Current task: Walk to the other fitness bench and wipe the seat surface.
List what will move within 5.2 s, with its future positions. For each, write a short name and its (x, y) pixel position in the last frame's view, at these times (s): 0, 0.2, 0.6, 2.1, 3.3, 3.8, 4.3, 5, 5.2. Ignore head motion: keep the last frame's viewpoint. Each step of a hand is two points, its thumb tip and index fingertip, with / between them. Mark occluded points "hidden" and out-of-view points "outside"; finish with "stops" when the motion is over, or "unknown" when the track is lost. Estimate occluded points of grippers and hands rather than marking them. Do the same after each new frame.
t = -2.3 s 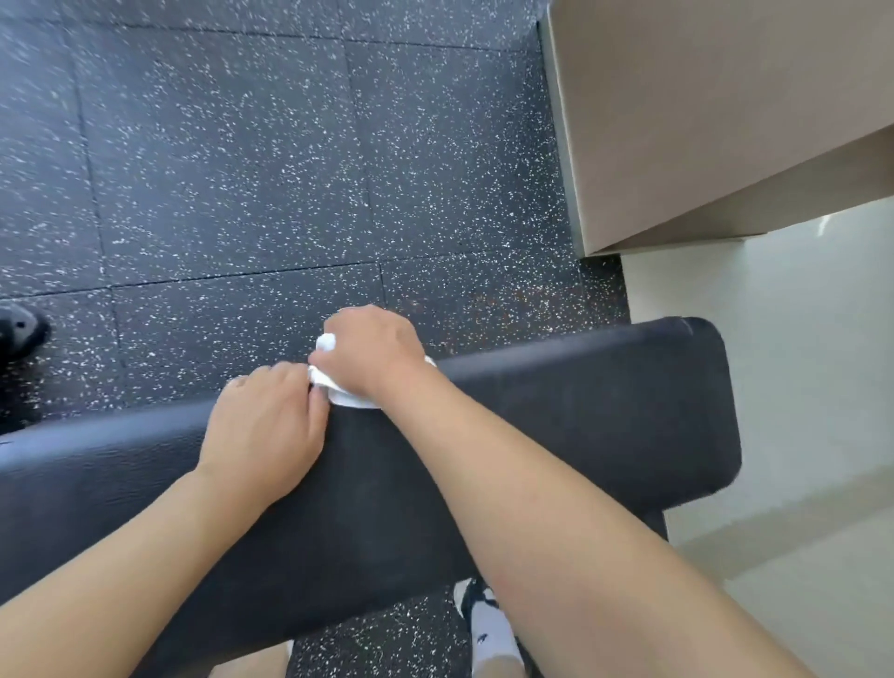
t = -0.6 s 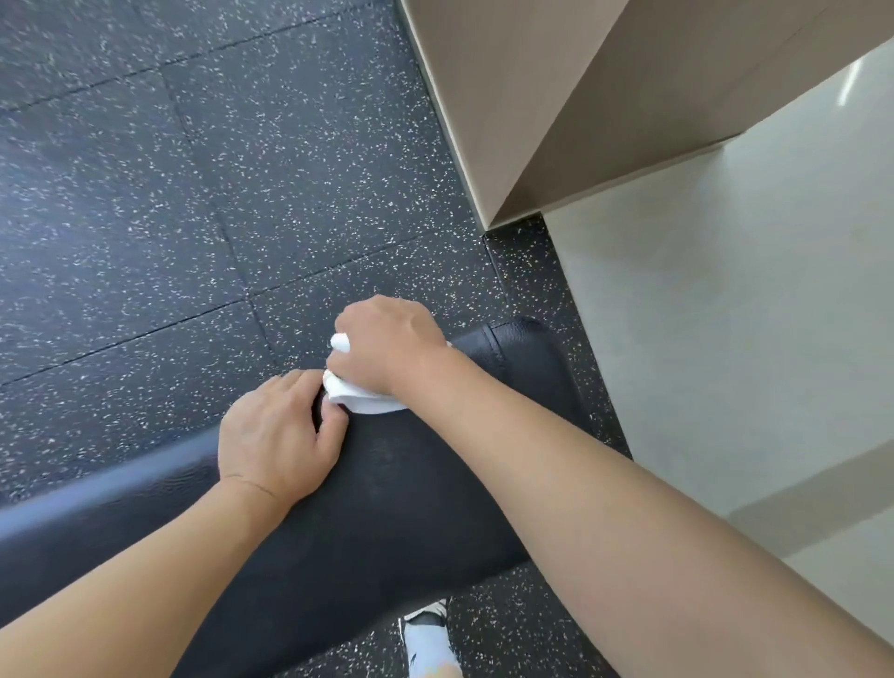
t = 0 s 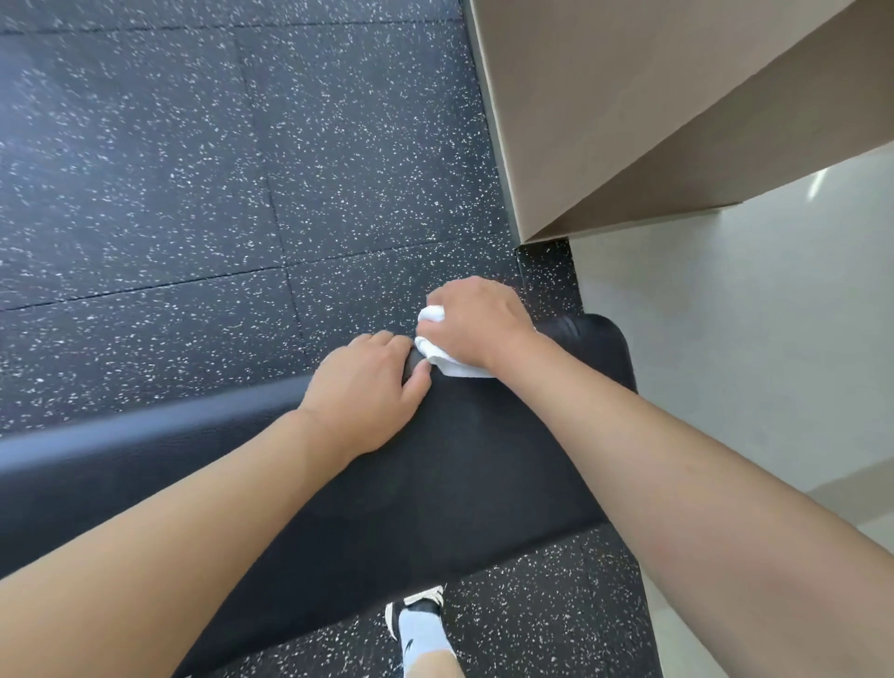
white towel: (447, 348) (366, 363) (70, 429) (441, 384) (135, 501) (181, 391) outside (306, 491) (495, 477)
left hand: (420, 357)/(401, 368) (286, 386)/(281, 385) outside outside outside/(2, 458) outside outside (198, 550)/(223, 459) (376, 519)/(408, 450)
right hand: (428, 324)/(447, 333) (346, 340)/(366, 349) (42, 395)/(58, 405) (436, 345)/(452, 352) (133, 472)/(155, 464) (184, 372)/(184, 375) outside (319, 472)/(335, 476) (511, 467)/(523, 471)

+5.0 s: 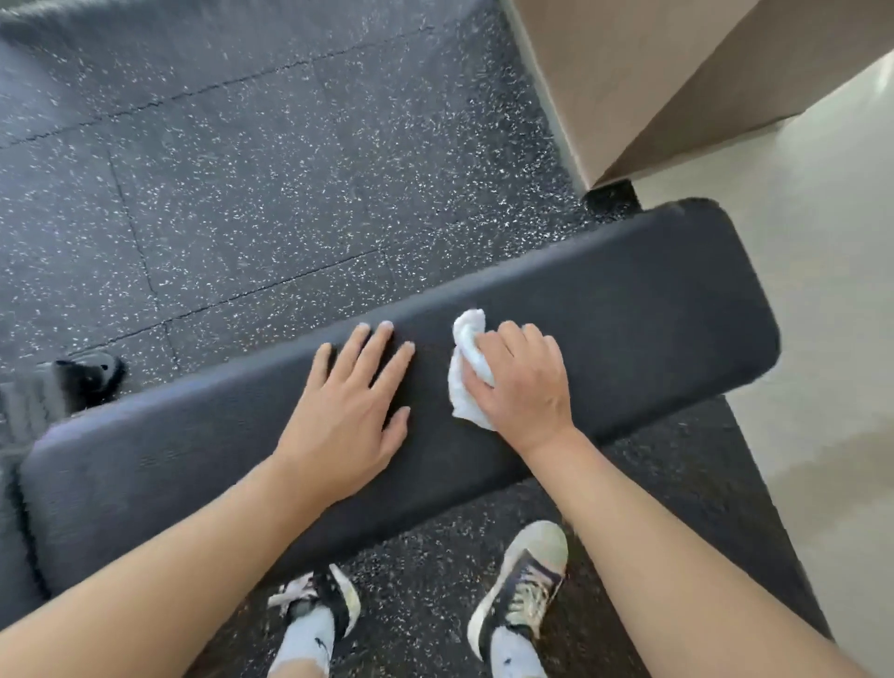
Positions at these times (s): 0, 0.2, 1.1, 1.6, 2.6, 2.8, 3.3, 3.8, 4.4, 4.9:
white towel: (471, 369) (626, 346) (712, 388) (580, 450) (618, 440) (702, 396) (605, 444) (690, 392) (523, 472) (525, 471)
left hand: (407, 406)/(404, 346) (538, 376)/(550, 323) (643, 359)/(681, 317) (644, 360)/(684, 318) (634, 356)/(675, 313) (634, 356)/(674, 312) (636, 356)/(675, 314) (640, 354)/(682, 319) (615, 353)/(651, 325) (443, 422)/(495, 390)
right hand: (478, 351)/(492, 353) (639, 334)/(651, 336) (743, 395)/(724, 400) (614, 456)/(588, 466) (650, 446)/(621, 444) (735, 402)/(711, 406) (643, 450)/(605, 448) (726, 403)/(703, 408) (550, 472)/(537, 487) (552, 475)/(536, 489)

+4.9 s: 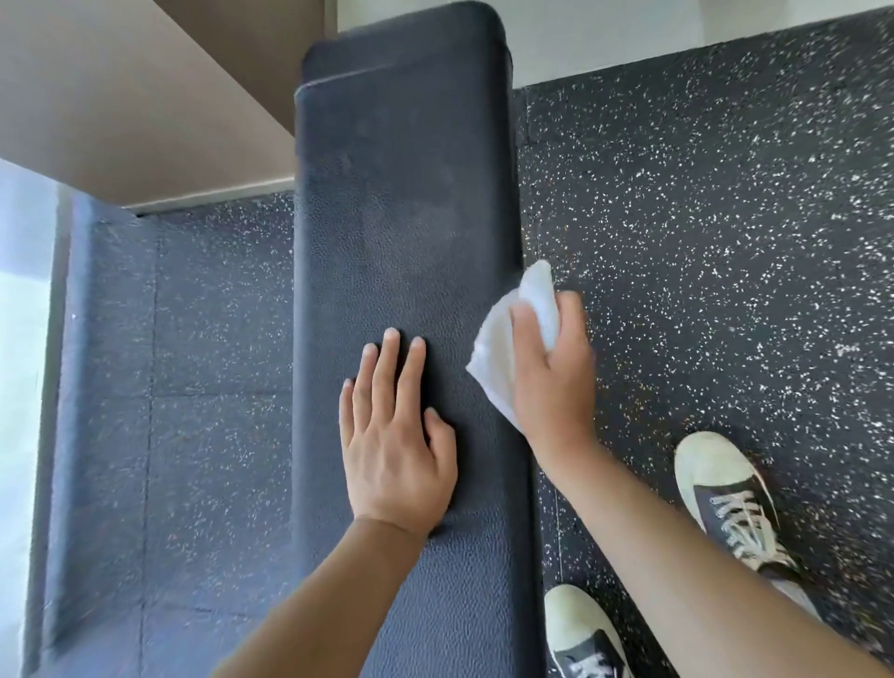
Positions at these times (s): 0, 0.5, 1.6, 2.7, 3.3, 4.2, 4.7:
white towel: (510, 340) (500, 265) (507, 197) (509, 539) (514, 454) (513, 465) outside
left hand: (426, 412)/(411, 343) (426, 415)/(410, 343) (428, 415)/(410, 345) (440, 672)/(424, 592) outside/(414, 633) outside/(411, 636) outside/(411, 640)
right hand: (525, 309)/(536, 333) (511, 237)/(525, 253) (513, 164)/(524, 184) (519, 500)/(543, 525) (526, 428)/(537, 440) (519, 443)/(535, 440) outside

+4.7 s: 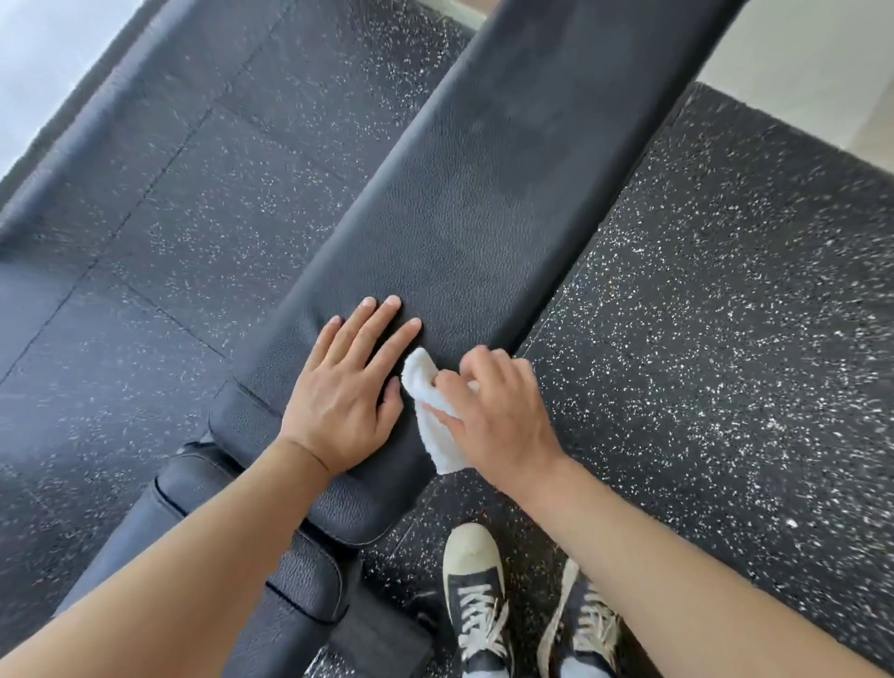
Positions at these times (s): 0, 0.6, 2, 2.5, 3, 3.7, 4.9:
white towel: (437, 408) (371, 341) (409, 184) outside outside outside outside
left hand: (393, 374)/(409, 316) (348, 372)/(322, 330) (399, 247)/(384, 230) (523, 98)/(505, 79) outside outside outside
right hand: (440, 388)/(457, 386) (361, 329)/(374, 315) (412, 157)/(404, 161) outside outside outside outside

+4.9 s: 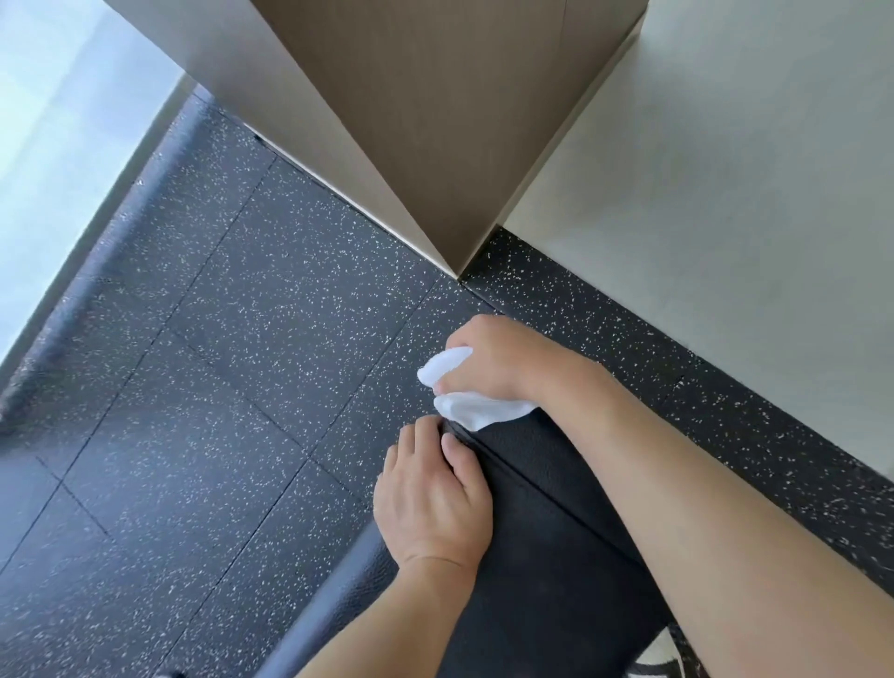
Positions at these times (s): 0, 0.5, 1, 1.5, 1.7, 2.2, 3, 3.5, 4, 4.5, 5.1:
white towel: (467, 391) (553, 424) (601, 452) (525, 405) (602, 455) (629, 470) (665, 531) (593, 452) (586, 466) (564, 442) (460, 395)
right hand: (457, 390)/(481, 378) (521, 381)/(560, 398) (574, 407)/(598, 419) (502, 366)/(534, 383) (573, 408)/(596, 429) (616, 425)/(630, 451) (658, 509)/(677, 505) (592, 422)/(605, 444) (580, 439)/(598, 418) (554, 407)/(578, 415) (438, 385)/(457, 382)

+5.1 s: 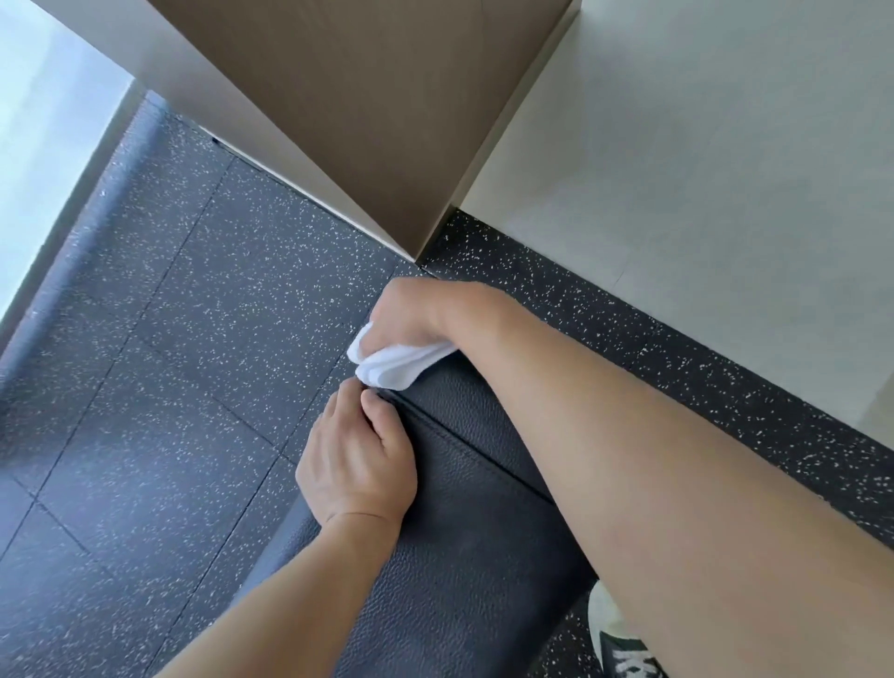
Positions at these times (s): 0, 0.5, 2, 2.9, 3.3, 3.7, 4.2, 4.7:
white towel: (393, 358) (613, 470) hidden hidden hidden hidden hidden hidden
left hand: (362, 398)/(371, 415) (361, 398)/(372, 406) (199, 592)/(198, 426) unknown
right hand: (369, 350)/(387, 345) (600, 419)/(627, 453) unknown

